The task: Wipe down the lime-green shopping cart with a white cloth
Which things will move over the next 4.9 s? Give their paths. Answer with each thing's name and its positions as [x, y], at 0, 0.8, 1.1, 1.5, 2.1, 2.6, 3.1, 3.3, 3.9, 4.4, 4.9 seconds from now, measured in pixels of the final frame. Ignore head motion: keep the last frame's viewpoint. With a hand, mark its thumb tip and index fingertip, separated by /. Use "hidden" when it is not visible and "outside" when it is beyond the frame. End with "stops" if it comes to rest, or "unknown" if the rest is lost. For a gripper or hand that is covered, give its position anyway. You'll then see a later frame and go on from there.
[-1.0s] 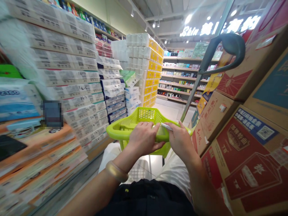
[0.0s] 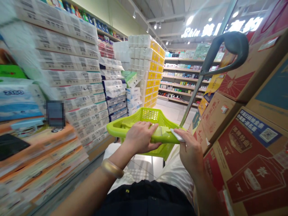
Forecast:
lime-green shopping cart: [150, 122] [150, 125] [150, 125] [151, 125] [151, 125] [151, 126] [152, 131] [151, 129] [148, 130] stops
white cloth: [177, 136] [181, 142] [173, 143] [172, 143] [167, 141] [176, 145] [176, 146] [168, 149] [166, 147] [161, 149] [165, 134]
left hand: [160, 143]/[157, 126] [150, 143]/[151, 126] [150, 143]/[151, 126] [150, 143]/[152, 125] [151, 143]/[152, 125] [151, 140]/[151, 127] [138, 126]/[142, 118] [152, 138]/[155, 123] [150, 143]/[143, 156] [148, 141]/[142, 155] [148, 142]/[141, 154]
right hand: [181, 139]/[172, 132] [182, 144]/[176, 138] [175, 150]/[167, 141] [179, 149]/[167, 144] [172, 143]/[163, 139] [174, 145]/[167, 141] [175, 148]/[169, 144] [169, 151]/[163, 148] [168, 148]/[164, 146] [163, 151]/[158, 149] [167, 131]/[163, 129]

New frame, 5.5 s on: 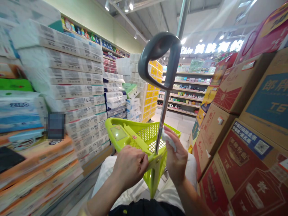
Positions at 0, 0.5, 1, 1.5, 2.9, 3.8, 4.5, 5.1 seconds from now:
lime-green shopping cart: [145, 142] [144, 140] [143, 140] [142, 140] [145, 143] [147, 138] [158, 129] [156, 129]
white cloth: [168, 138] [158, 144] [164, 131] [163, 125] [148, 67] [180, 48] [140, 28] [139, 37]
left hand: [147, 155]/[141, 168] [147, 155]/[141, 168] [147, 155]/[142, 168] [146, 156]/[141, 169] [144, 154]/[139, 166] [142, 149]/[149, 141] [151, 67]/[148, 50] [153, 68]/[156, 46]
right hand: [165, 142]/[163, 135] [157, 147]/[154, 139] [169, 127]/[167, 122] [166, 121]/[165, 119] [147, 99]/[133, 80] [178, 56]/[175, 27] [153, 55]/[130, 37] [156, 65]/[135, 44]

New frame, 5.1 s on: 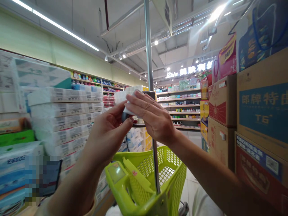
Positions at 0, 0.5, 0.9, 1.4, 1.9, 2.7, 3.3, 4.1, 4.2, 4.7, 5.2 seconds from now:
lime-green shopping cart: [149, 176] [147, 177] [150, 176] [151, 182] [156, 182] [156, 186] [155, 183] stops
white cloth: [126, 99] [155, 103] [161, 114] [159, 152] [161, 176] [154, 185] [149, 190] [142, 198] [144, 196] [146, 193] [140, 200]
left hand: [139, 118]/[139, 100] [140, 122]/[137, 96] [142, 121]/[142, 109] [151, 145]/[148, 131] [160, 156]/[159, 150] [151, 170]/[150, 171] [143, 167]/[141, 167] [139, 195]/[135, 190] [138, 196]/[135, 190] [137, 195]/[134, 187] [137, 194]/[132, 187]
right hand: [142, 112]/[124, 105] [159, 107]/[146, 97] [159, 115]/[157, 106] [157, 147]/[152, 145] [158, 178]/[152, 174] unknown

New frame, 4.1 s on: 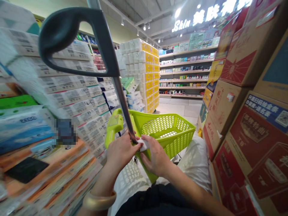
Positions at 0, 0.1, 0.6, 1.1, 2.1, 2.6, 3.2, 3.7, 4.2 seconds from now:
white cloth: [143, 145] [145, 143] [146, 142] [141, 146] [143, 146] [147, 144] [152, 143] [149, 144] [146, 145]
left hand: [140, 143]/[137, 140] [140, 144]/[137, 140] [139, 143]/[136, 138] [138, 142]/[134, 138] [134, 141]/[128, 136] [134, 141]/[129, 136] [134, 141]/[128, 137] stops
right hand: [144, 154]/[141, 138] [143, 154]/[143, 137] [140, 148]/[138, 149] [143, 149]/[135, 139] [149, 148]/[139, 142] [151, 146]/[141, 140] [155, 146]/[146, 138] [153, 146]/[144, 140] [152, 147]/[142, 141]

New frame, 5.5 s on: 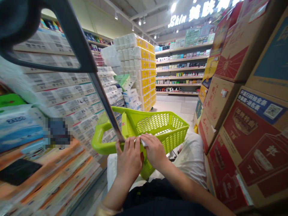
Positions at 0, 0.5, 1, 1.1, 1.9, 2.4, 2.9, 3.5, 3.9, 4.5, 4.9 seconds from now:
white cloth: [143, 142] [146, 141] [147, 139] [148, 139] [149, 140] [151, 141] [147, 144] [146, 144] [159, 140] [149, 142] [155, 138]
right hand: [148, 144]/[139, 137] [149, 143]/[141, 137] [151, 143]/[142, 136] [151, 143]/[143, 136] [152, 143]/[143, 137] [154, 144]/[146, 138] [149, 147]/[141, 143] [149, 147]/[140, 143] [162, 143]/[156, 138] [148, 146]/[143, 136] [159, 141]/[149, 135]

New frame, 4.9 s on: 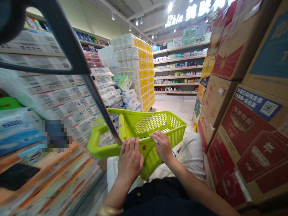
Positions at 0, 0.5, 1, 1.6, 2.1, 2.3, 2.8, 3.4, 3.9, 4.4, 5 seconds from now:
white cloth: [154, 138] [153, 138] [151, 139] [149, 140] [149, 137] [148, 138] [153, 137] [156, 138] [149, 140] [149, 141] [155, 139]
left hand: [139, 152]/[139, 138] [139, 152]/[139, 138] [140, 152]/[139, 139] [139, 152]/[138, 138] [132, 147]/[133, 136] [131, 146]/[131, 137] [143, 148]/[143, 136] stops

